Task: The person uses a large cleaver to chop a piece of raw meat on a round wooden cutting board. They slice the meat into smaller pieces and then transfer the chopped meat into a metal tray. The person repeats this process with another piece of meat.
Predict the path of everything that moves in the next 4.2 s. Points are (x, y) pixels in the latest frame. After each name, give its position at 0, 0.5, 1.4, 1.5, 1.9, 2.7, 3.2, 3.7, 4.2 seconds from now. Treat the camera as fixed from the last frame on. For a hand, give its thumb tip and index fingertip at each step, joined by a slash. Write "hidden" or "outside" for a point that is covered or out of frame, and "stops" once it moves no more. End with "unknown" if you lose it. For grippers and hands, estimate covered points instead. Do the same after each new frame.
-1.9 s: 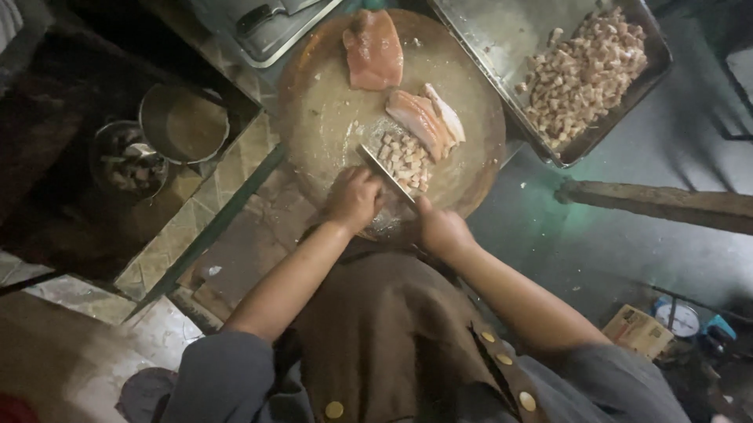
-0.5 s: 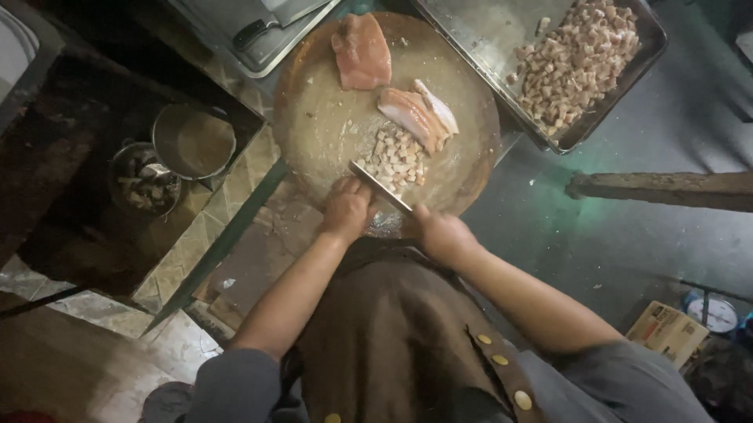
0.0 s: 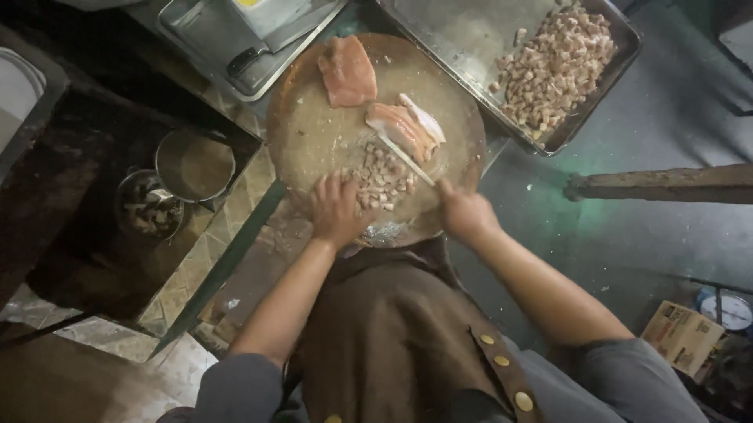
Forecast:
large steel cleaver: (407, 160) (402, 176) (375, 146) (368, 148) (423, 98) (560, 69) (599, 37) (449, 148) (473, 156)
batch of diced meat: (381, 179) (385, 188) (375, 164) (373, 167) (426, 125) (528, 81) (525, 102) (525, 102) hidden
left hand: (377, 208)/(359, 178) (395, 214)/(367, 155) (396, 173)/(380, 149) (394, 170)/(377, 147) (460, 126)/(444, 99) (529, 90)/(527, 71) (384, 201)/(364, 172) (349, 150)/(348, 147) (345, 154)/(343, 153)
right hand: (445, 212)/(439, 190) (434, 219)/(430, 198) (381, 208)/(381, 193) (378, 205)/(379, 190) (434, 169)/(437, 147) (568, 117)/(573, 117) (601, 85)/(593, 89) (469, 186)/(472, 191) (482, 199)/(483, 203)

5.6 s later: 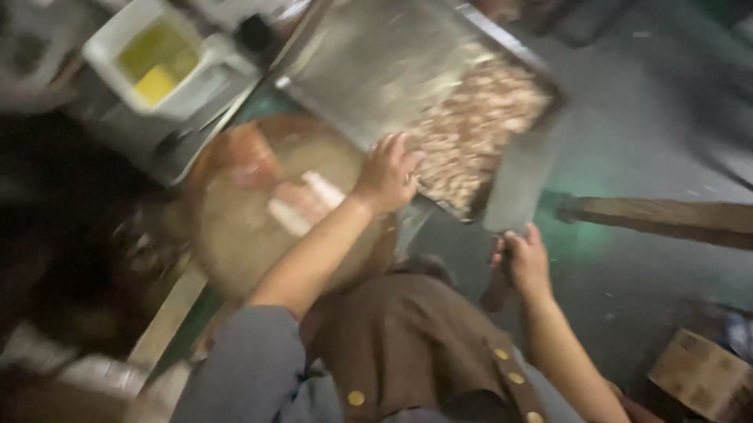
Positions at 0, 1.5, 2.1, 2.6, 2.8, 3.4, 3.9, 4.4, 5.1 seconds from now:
large steel cleaver: (519, 183) (305, 253) (305, 254) (275, 250) (296, 261) (308, 244) (336, 262) (308, 257) (275, 248)
pale fatty meat slice: (289, 217) (294, 260) (296, 260) (293, 265) (293, 264) (303, 265) (304, 265) (302, 270) (298, 271)
left hand: (413, 181)/(417, 163) (287, 277)/(276, 265) (284, 279)/(279, 270) (285, 282)/(279, 272) (284, 281)/(278, 272) (282, 281)/(286, 257) (307, 283)/(290, 267) (301, 290)/(290, 267) (298, 297)/(285, 282)
right hand: (506, 237)/(517, 224) (344, 292)/(344, 274) (348, 295)/(348, 278) (314, 284)/(313, 267) (337, 299)/(333, 279) (343, 286)/(342, 265) (367, 307)/(372, 294) (346, 300)/(345, 282) (317, 289)/(315, 268)

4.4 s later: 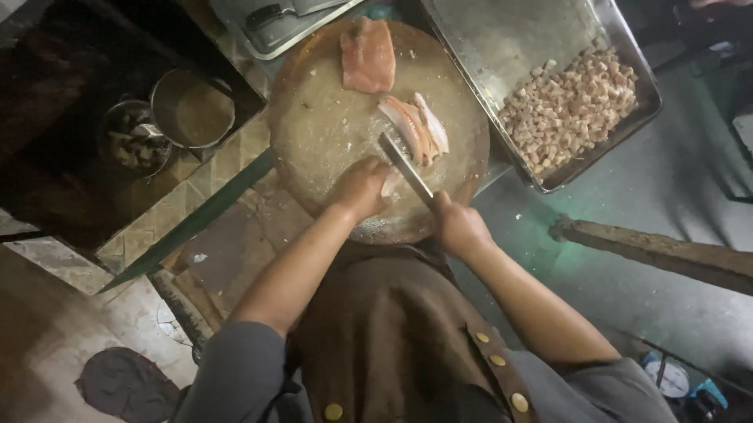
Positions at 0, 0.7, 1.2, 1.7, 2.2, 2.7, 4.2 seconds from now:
large steel cleaver: (407, 170) (376, 151) (368, 163) (367, 178) (349, 177) (349, 172) (424, 216)
pale fatty meat slice: (387, 184) (384, 185) (381, 182) (380, 184) (377, 181) (378, 180) (397, 164)
left hand: (391, 201)/(387, 175) (390, 206)/(376, 189) (377, 207)/(373, 191) (366, 209)/(363, 193) (357, 209)/(355, 203) (350, 209)/(351, 207) (411, 136)/(418, 137)
right hand: (435, 222)/(438, 205) (407, 205)/(407, 185) (398, 212)/(397, 194) (391, 224)/(393, 199) (383, 229)/(380, 207) (382, 223)/(377, 195) (463, 243)/(459, 231)

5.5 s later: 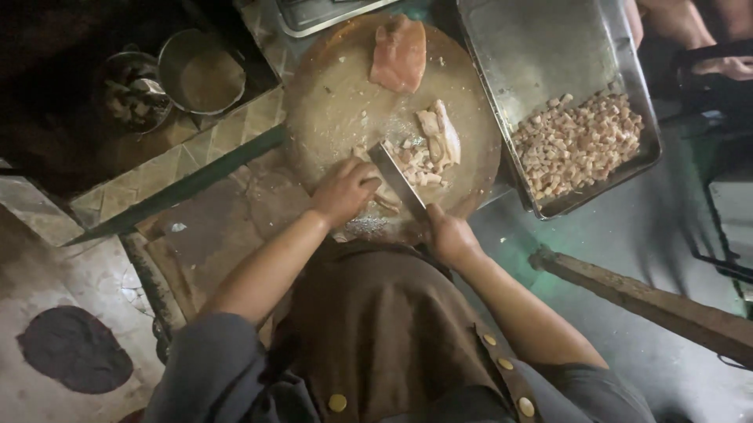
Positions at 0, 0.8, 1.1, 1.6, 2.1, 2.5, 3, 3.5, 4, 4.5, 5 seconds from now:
large steel cleaver: (398, 181) (388, 181) (363, 157) (402, 202) (385, 187) (369, 171) (420, 184) (405, 174) (392, 160) (385, 152) (376, 155)
pink meat slice: (376, 186) (377, 189) (372, 186) (374, 177) (373, 179) (376, 180) (388, 176) (393, 182) (393, 181) (393, 177) (392, 175)
left hand: (374, 196)/(375, 185) (369, 191)/(375, 191) (366, 190)/(368, 193) (368, 197)/(368, 186) (370, 201)/(373, 199) (371, 197)/(370, 192) (394, 198)/(383, 171) (396, 196)/(388, 186) (393, 200)/(385, 189) (387, 198)/(382, 189) (378, 198)/(373, 190)
right hand: (427, 231)/(431, 215) (421, 231)/(423, 213) (398, 206)/(392, 192) (435, 252)/(438, 238) (417, 242)/(422, 222) (404, 222)/(400, 199) (436, 237)/(442, 224) (423, 226)/(429, 214) (410, 218)/(414, 201) (405, 208)/(408, 192) (397, 210)/(396, 197)

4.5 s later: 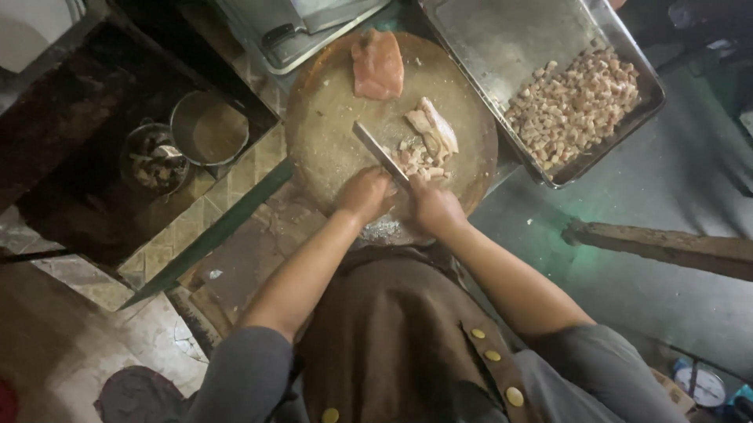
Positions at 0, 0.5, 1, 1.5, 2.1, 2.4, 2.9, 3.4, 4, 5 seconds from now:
large steel cleaver: (382, 154) (374, 159) (364, 155) (361, 170) (356, 174) (351, 176) (332, 174) (365, 162) (355, 171) (384, 211)
left hand: (394, 197)/(388, 189) (386, 198)/(379, 192) (383, 207)/(374, 195) (374, 202)/(369, 197) (369, 205)/(363, 201) (368, 211)/(359, 203) (360, 211)/(355, 209) (377, 202)/(373, 192) (373, 206)/(370, 207) (431, 131)/(437, 119)
right hand: (412, 202)/(412, 187) (405, 206)/(402, 193) (401, 209)/(393, 188) (398, 214)/(394, 201) (391, 217)/(390, 205) (389, 219)/(390, 207) (376, 213)/(372, 202) (397, 206)/(400, 190) (388, 212)/(393, 202) (421, 219)/(422, 212)

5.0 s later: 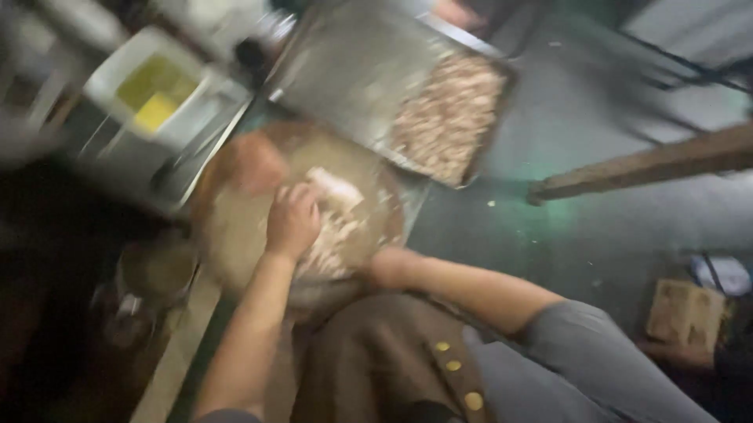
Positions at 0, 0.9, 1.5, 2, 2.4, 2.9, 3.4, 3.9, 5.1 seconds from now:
large steel cleaver: (324, 284) (332, 242) (311, 265) (320, 228) (319, 232) (319, 269) (290, 262) (327, 240) (304, 267)
pink meat slice: (326, 249) (324, 218) (316, 246) (337, 215) (324, 217) (313, 222) stops
narrow pink meat strip: (315, 194) (273, 172) (283, 217) (292, 256) (313, 265) (316, 271) (311, 270) (325, 260) (328, 256)
short pale meat strip: (324, 184) (275, 158) (272, 203) (269, 243) stops
left hand: (314, 208)/(316, 195) (294, 208)/(288, 204) unknown
right hand: (359, 275)/(359, 267) (366, 251)/(355, 244) (337, 294)/(329, 283) (351, 260)/(360, 246) (357, 261)/(357, 245) (370, 285)/(364, 271) (334, 280)/(333, 266) (370, 266)/(369, 254) (359, 287)/(347, 272)

